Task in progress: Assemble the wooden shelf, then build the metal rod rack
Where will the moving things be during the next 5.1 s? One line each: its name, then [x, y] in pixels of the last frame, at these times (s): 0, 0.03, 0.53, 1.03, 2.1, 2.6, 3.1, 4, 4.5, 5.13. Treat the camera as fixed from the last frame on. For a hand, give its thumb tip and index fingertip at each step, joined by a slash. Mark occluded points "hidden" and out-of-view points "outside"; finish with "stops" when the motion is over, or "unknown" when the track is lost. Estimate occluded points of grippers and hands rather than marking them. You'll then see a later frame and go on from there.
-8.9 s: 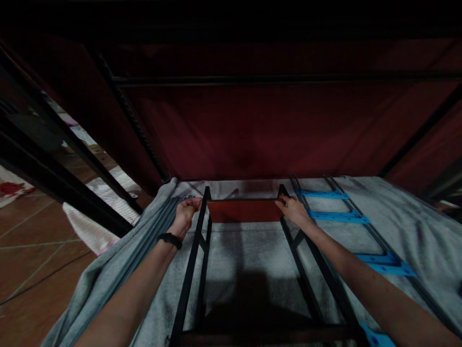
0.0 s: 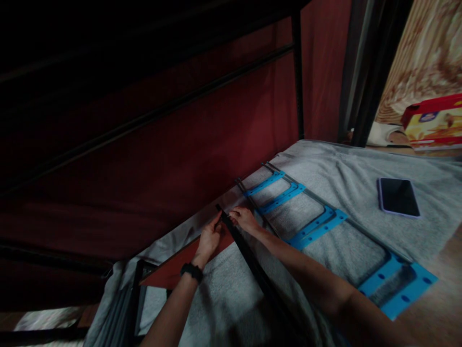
two-tier wooden shelf with black metal frame: [209, 294] [209, 295] [212, 300] [211, 306] [216, 303] [220, 300] [220, 301] [222, 296] stops

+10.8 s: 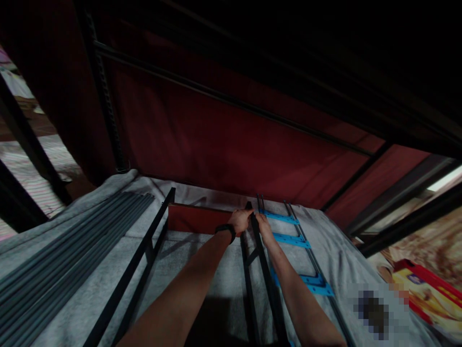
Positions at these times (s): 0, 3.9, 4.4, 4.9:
two-tier wooden shelf with black metal frame: [204, 270] [199, 277] [202, 272] [222, 250]
left hand: [248, 220]/[255, 210] [163, 202]/[166, 208] [170, 189]/[167, 193] [145, 157]/[143, 175]

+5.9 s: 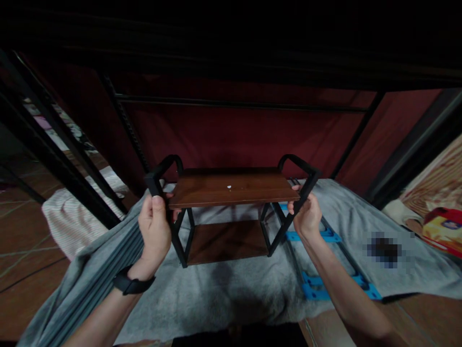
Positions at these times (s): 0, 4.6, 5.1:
two-tier wooden shelf with black metal frame: [230, 210] [225, 219] [226, 220]
left hand: [158, 199]/[170, 198] [158, 214]/[159, 202] [144, 214]/[147, 219]
right hand: [306, 193]/[297, 191] [306, 198]/[302, 208] [306, 197]/[305, 210]

